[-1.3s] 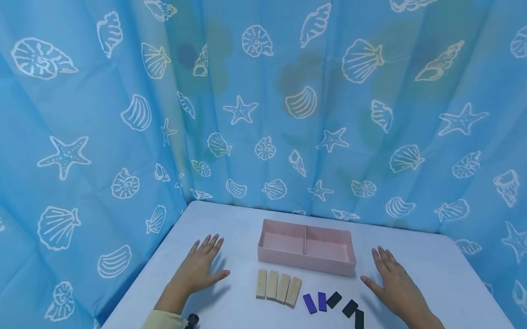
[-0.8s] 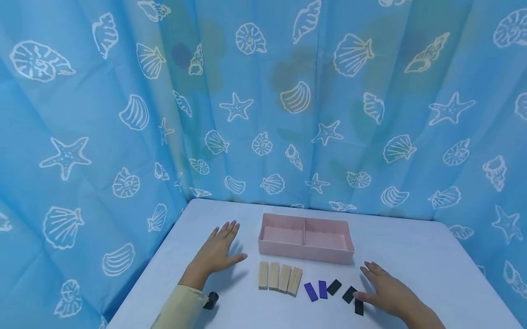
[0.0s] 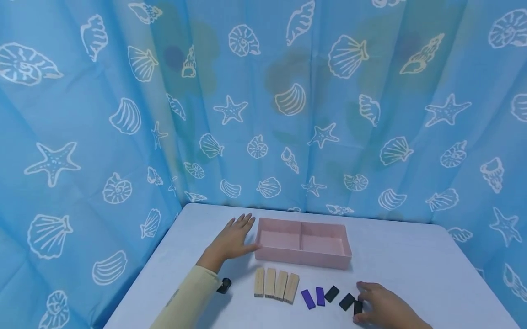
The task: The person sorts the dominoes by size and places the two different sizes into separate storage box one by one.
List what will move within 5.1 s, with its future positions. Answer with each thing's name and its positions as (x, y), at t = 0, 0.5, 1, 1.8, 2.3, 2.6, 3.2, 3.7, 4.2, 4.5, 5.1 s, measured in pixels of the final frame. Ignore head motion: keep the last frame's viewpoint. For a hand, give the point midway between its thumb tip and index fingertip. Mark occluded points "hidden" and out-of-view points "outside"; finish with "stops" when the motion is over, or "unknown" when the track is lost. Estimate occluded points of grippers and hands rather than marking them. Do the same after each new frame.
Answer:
black domino: (357, 310) (358, 306) (349, 298) (333, 244) (318, 233) (310, 233) (307, 239) stops
right hand: (354, 306) (354, 303) (348, 293) (335, 235) (321, 226) (313, 229) (309, 234) (308, 237) stops

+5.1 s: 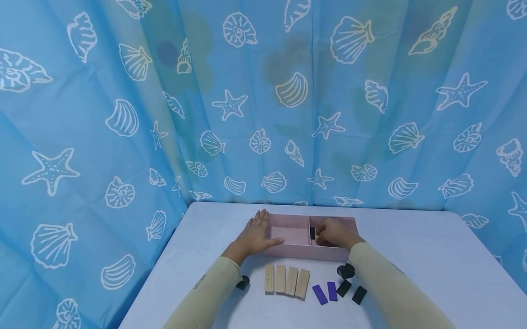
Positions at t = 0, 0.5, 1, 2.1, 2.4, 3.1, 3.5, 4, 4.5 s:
right hand: (318, 235) (325, 230) (336, 230) (358, 269) (360, 274) (358, 283) (357, 289) (357, 290) (352, 291)

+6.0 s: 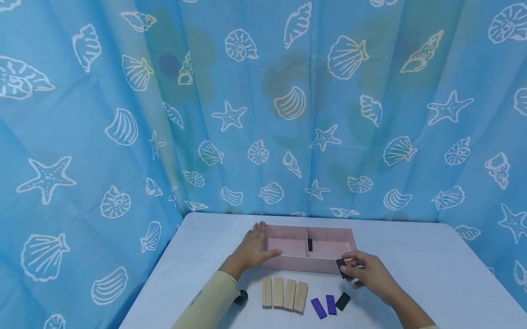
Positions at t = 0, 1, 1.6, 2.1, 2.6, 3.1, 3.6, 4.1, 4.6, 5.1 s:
black domino: (343, 268) (325, 242) (322, 243) (320, 245) (318, 247) stops
right hand: (341, 258) (326, 235) (324, 236) (322, 241) (322, 244) stops

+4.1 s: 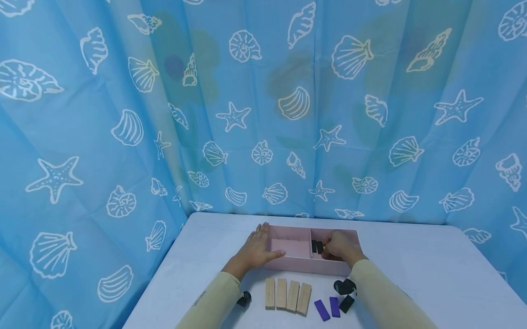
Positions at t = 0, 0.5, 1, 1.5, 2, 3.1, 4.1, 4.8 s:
right hand: (325, 248) (324, 248) (324, 248) (327, 247) (327, 241) (342, 253) (356, 277) (353, 287)

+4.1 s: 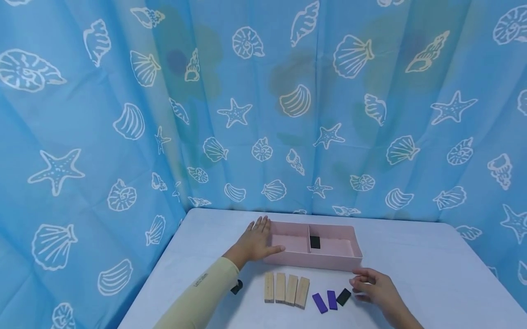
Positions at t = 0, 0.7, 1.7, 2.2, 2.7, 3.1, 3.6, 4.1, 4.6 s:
black domino: (343, 297) (343, 297) (344, 296) (344, 298) (344, 297) (346, 293) (349, 286) (348, 273) (345, 257)
right hand: (353, 272) (350, 282) (345, 290) (345, 291) (347, 287) (350, 281) (350, 275) (348, 262) (345, 247)

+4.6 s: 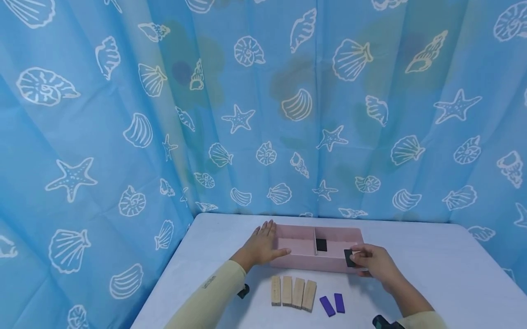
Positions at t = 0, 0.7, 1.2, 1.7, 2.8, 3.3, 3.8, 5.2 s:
black domino: (351, 259) (343, 242) (336, 237) (335, 238) (332, 244) hidden hidden (329, 244)
right hand: (351, 249) (345, 234) (338, 230) (337, 233) (335, 240) unknown

